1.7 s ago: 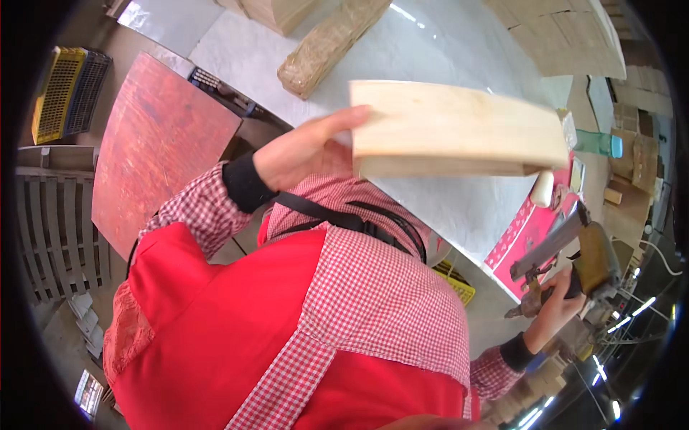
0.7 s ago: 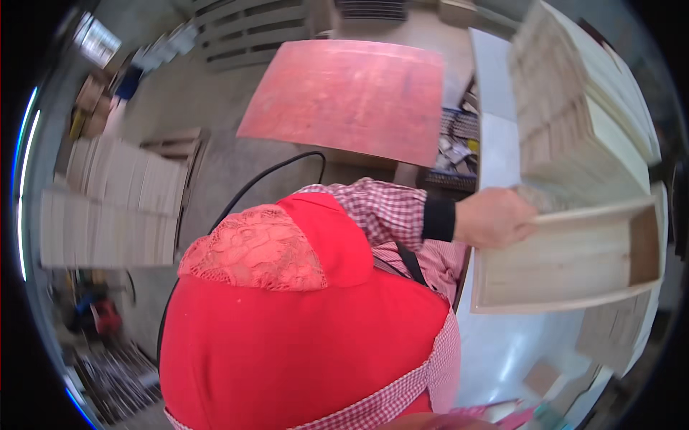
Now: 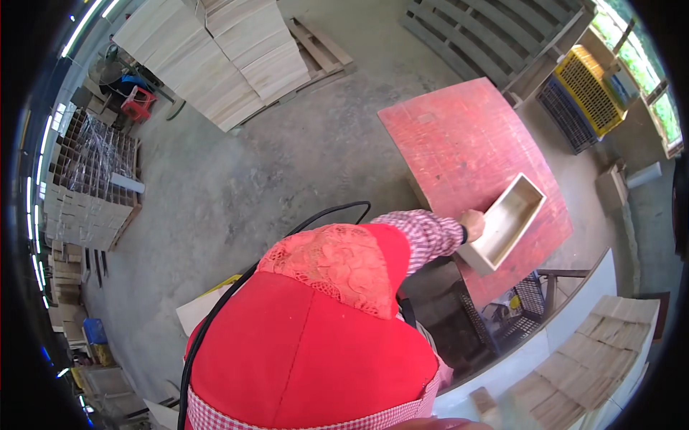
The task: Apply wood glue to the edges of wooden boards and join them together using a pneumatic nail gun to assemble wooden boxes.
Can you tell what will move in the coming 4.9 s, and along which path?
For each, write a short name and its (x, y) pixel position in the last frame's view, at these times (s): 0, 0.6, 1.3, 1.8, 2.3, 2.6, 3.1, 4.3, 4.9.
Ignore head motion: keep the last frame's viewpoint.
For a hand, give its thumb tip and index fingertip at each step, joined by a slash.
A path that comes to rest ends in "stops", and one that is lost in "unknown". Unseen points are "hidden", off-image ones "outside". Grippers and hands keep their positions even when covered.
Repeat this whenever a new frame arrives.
open wooden box: (503, 223) (511, 232) (509, 226) (512, 227) (518, 232) (531, 274) (535, 318) stops
long wooden board: hidden hidden hidden hidden (569, 410) (569, 410) (574, 414) (459, 390) (451, 389)
left hand: (480, 227)/(477, 227) (470, 286)/(487, 271) (458, 279)/(469, 268) (473, 247)/(472, 244) (485, 245)/(496, 243) (509, 282)/(530, 273) outside/(582, 426) (409, 424)/outside (389, 419)/outside
right hand: (429, 414)/(435, 420) (478, 329)/(494, 335) (454, 338)/(482, 341) (417, 392)/(435, 399) outside outside outside outside outside

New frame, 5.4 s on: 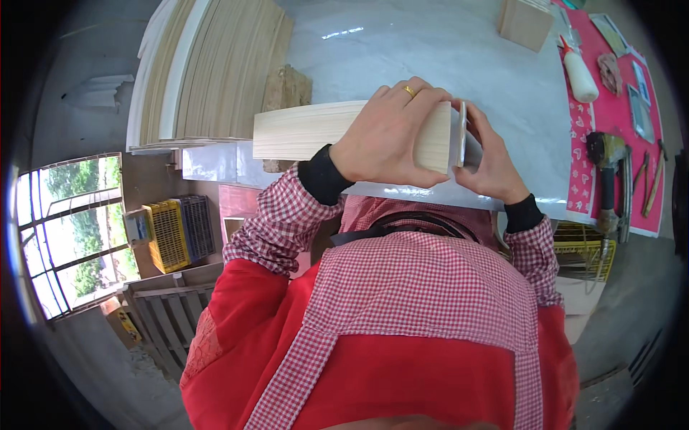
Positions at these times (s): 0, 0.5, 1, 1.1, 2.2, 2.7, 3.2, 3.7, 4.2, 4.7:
small square wooden board: (465, 137) (455, 140) (459, 112) (458, 110) (448, 137) stops
left hand: (437, 169)/(446, 99) (435, 163)/(443, 94) (429, 180)/(434, 107) (430, 180)/(433, 106) (432, 168)/(443, 99) (434, 164)/(440, 98) unknown
right hand: (457, 163)/(463, 100) (444, 162)/(445, 98) (466, 137)/(465, 105) (465, 129)/(467, 101) (443, 165)/(447, 102) (442, 165)/(445, 102) unknown

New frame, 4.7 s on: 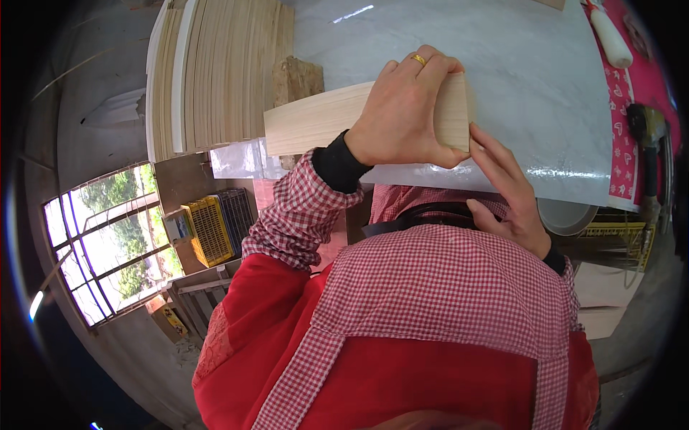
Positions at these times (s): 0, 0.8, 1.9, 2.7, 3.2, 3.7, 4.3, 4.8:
long wooden board: (366, 116) (369, 115) (367, 117) (352, 102) (362, 75) (361, 60) (368, 50) (380, 34)
small square wooden board: (472, 113) (473, 114) (468, 122) (499, 103) (514, 93) (499, 95) (508, 88) (518, 84)
left hand: (458, 146)/(458, 71) (458, 141)/(460, 66) (451, 151)/(454, 71) (485, 134)/(477, 83) (510, 112)/(491, 61) (520, 104)/(501, 52) (527, 105)/(505, 48) (539, 97)/(515, 41)
right hand: (473, 201)/(469, 143) (472, 150)/(474, 131) (461, 87)/(446, 82) (499, 123)/(487, 71) (524, 74)/(520, 48) (642, 116)/(650, 105) unknown

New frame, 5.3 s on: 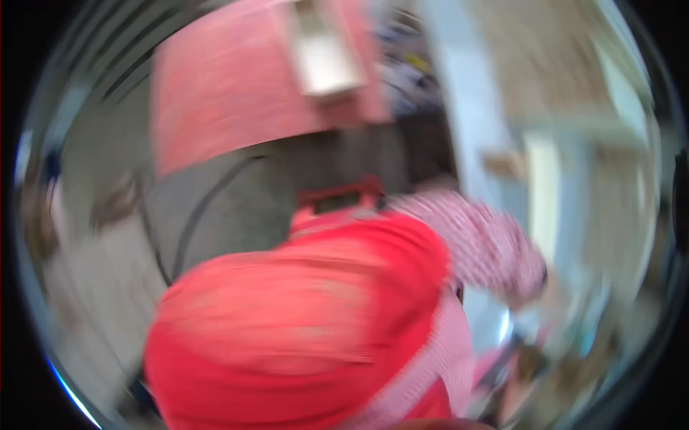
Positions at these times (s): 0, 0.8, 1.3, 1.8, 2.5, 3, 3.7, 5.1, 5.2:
pneumatic nail gun: (511, 368) (531, 351) (530, 349) (539, 346) (550, 336) (549, 338) (474, 363) stops
long wooden board: (543, 204) (518, 195) (516, 194) (512, 198) (511, 202) (511, 204) (602, 262) (505, 243) (505, 243)
small square wooden board: (502, 291) (493, 288) (493, 288) (491, 288) (490, 289) (489, 290) (545, 310) hidden hidden
small square wooden board: hidden hidden hidden hidden hidden hidden (577, 325) (564, 343) (569, 355)
left hand: (514, 313)/(534, 304) (499, 295)/(530, 285) (499, 296)/(531, 285) (500, 297)/(530, 282) (499, 299)/(526, 278) (496, 302)/(528, 277) (600, 274)/(594, 263) (460, 289)/(460, 283) (472, 303)/(478, 295)
right hand: (516, 328)/(528, 319) (507, 363)/(525, 352) (507, 360)/(525, 349) (516, 354)/(532, 346) (531, 341)/(544, 333) (534, 341)/(536, 339) (461, 361)/(476, 368) (532, 313)/(538, 314) (523, 328)/(534, 319)

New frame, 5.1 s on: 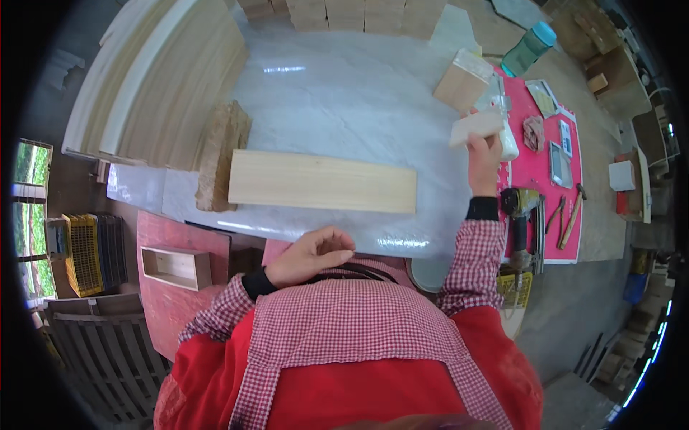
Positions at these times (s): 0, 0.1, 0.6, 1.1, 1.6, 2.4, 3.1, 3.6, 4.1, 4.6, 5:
long wooden board: (323, 182) (323, 182) (323, 182) (325, 181) (324, 179) (327, 173) (326, 171) stops
small square wooden board: (476, 127) (471, 145) (457, 208) (481, 222) (455, 206) (443, 197) stops
left hand: (347, 253)/(353, 244) (366, 248)/(372, 230) (451, 200)/(451, 181) (417, 205)/(424, 157) (404, 227)/(422, 165) (407, 218)/(426, 158) (406, 217)/(424, 158) (405, 217)/(422, 158) stops
right hand: (468, 131)/(488, 113) (476, 158)/(484, 126) (477, 209)/(464, 189) (462, 229)/(469, 188) (419, 220)/(436, 168) (404, 219)/(419, 163) (405, 219)/(419, 164) (403, 220)/(419, 163) (402, 219)/(418, 163) (406, 223)/(433, 168) (412, 258)/(427, 207)

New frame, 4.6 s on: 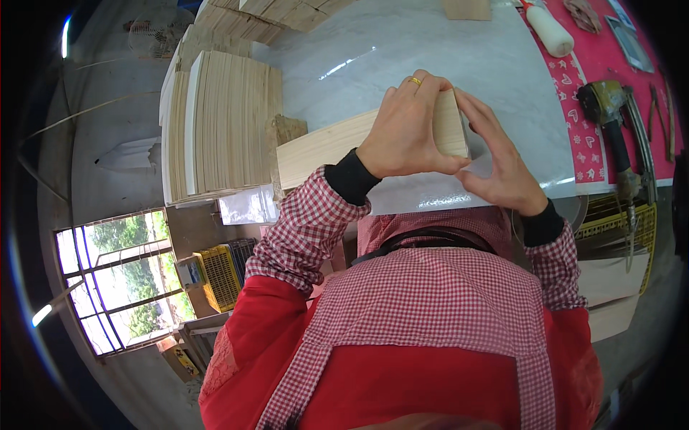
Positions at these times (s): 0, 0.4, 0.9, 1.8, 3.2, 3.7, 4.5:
pneumatic nail gun: (613, 127) (613, 127) (613, 127) (613, 127) (621, 95) (516, 146) (504, 128)
long wooden board: (371, 139) (373, 138) (369, 143) (368, 143) (372, 124) (370, 121) (372, 128)
small square wooden board: (465, 127) (462, 123) (459, 129) hidden (470, 151) (471, 149) (469, 156)
left hand: (459, 162)/(446, 89) (459, 158)/(446, 85) (455, 161)/(443, 93) (456, 159)/(442, 91) (478, 140)/(462, 81) (480, 135)/(464, 81) (483, 142)/(448, 90)
right hand: (465, 168)/(461, 96) (479, 207)/(470, 142) (465, 180)/(464, 154) (512, 125)/(512, 93) (630, 119)/(635, 106) (586, 161)/(581, 102) (576, 138)/(562, 87)

